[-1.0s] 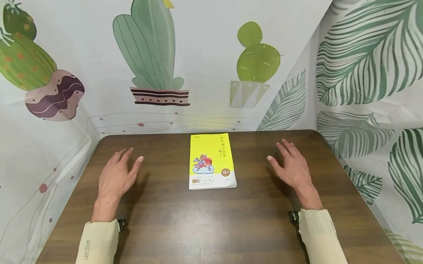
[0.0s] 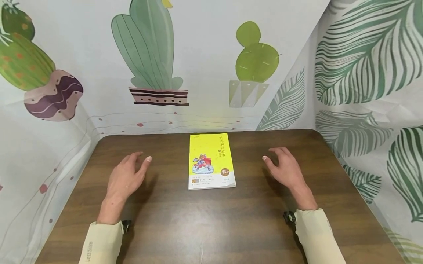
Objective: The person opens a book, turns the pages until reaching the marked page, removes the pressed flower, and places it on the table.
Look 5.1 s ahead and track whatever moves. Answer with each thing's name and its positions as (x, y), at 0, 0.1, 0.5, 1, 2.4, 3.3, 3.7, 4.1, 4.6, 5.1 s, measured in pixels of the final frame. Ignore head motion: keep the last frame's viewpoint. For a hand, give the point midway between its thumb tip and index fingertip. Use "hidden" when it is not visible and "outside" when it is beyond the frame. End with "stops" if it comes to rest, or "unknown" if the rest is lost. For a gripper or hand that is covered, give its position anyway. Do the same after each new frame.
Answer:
left hand: (146, 156) (149, 156) (160, 159) (176, 167) (189, 167) (190, 165) (191, 165) (190, 165) (191, 165) (193, 158)
right hand: (270, 154) (269, 154) (263, 156) (255, 159) (237, 162) (233, 159) (234, 159) (229, 157) (219, 157) (209, 161)

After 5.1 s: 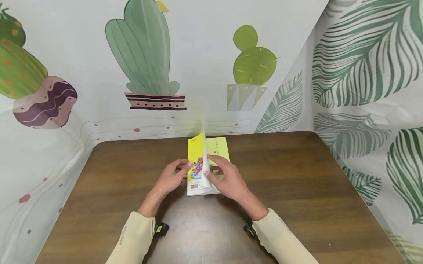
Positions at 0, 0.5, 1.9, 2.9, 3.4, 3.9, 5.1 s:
yellow paperback book: (208, 164) (207, 164) (192, 163) stops
left hand: (192, 162) (186, 159) (163, 159) (170, 168) (171, 170) unknown
right hand: (208, 165) (196, 175) (189, 195) (219, 181) (221, 185) (226, 178) (192, 172)

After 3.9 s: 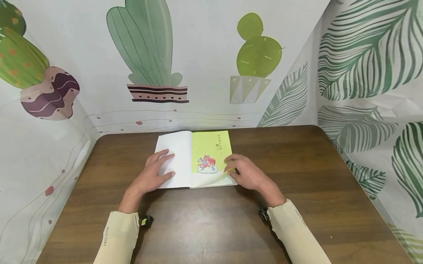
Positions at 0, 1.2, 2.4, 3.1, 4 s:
right hand: (229, 172) (195, 166) (207, 178) (223, 174) (202, 162)

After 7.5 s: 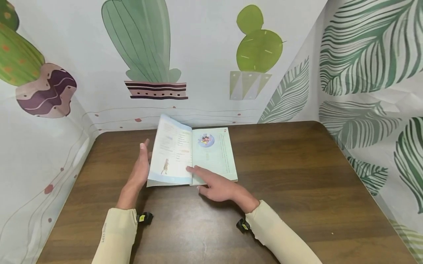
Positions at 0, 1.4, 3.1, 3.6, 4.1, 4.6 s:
right hand: (194, 178) (217, 176) (191, 178) (192, 179) (212, 176) (222, 175)

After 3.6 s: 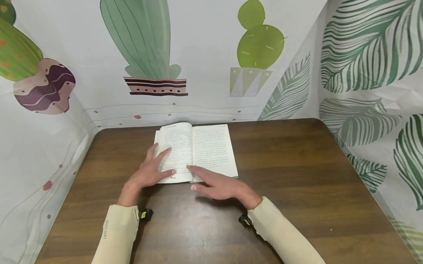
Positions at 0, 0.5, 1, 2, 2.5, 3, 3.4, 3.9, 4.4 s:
left hand: (172, 158) (172, 162) (172, 163) (172, 162) (172, 162) (151, 143) (167, 150) (172, 161) unknown
right hand: (192, 176) (212, 173) (222, 172) (217, 150) (200, 165) (195, 181) (197, 182) (211, 176) (223, 170)

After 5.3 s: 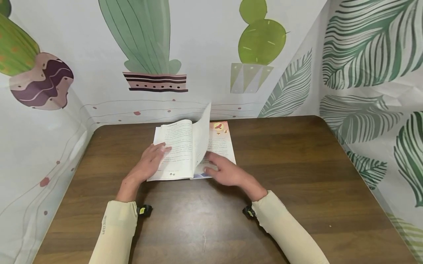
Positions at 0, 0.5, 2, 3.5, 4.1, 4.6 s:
left hand: (168, 149) (149, 137) (173, 158) (166, 147) (150, 136) (172, 159)
right hand: (204, 162) (193, 179) (206, 175) (204, 154) (188, 163) (191, 165)

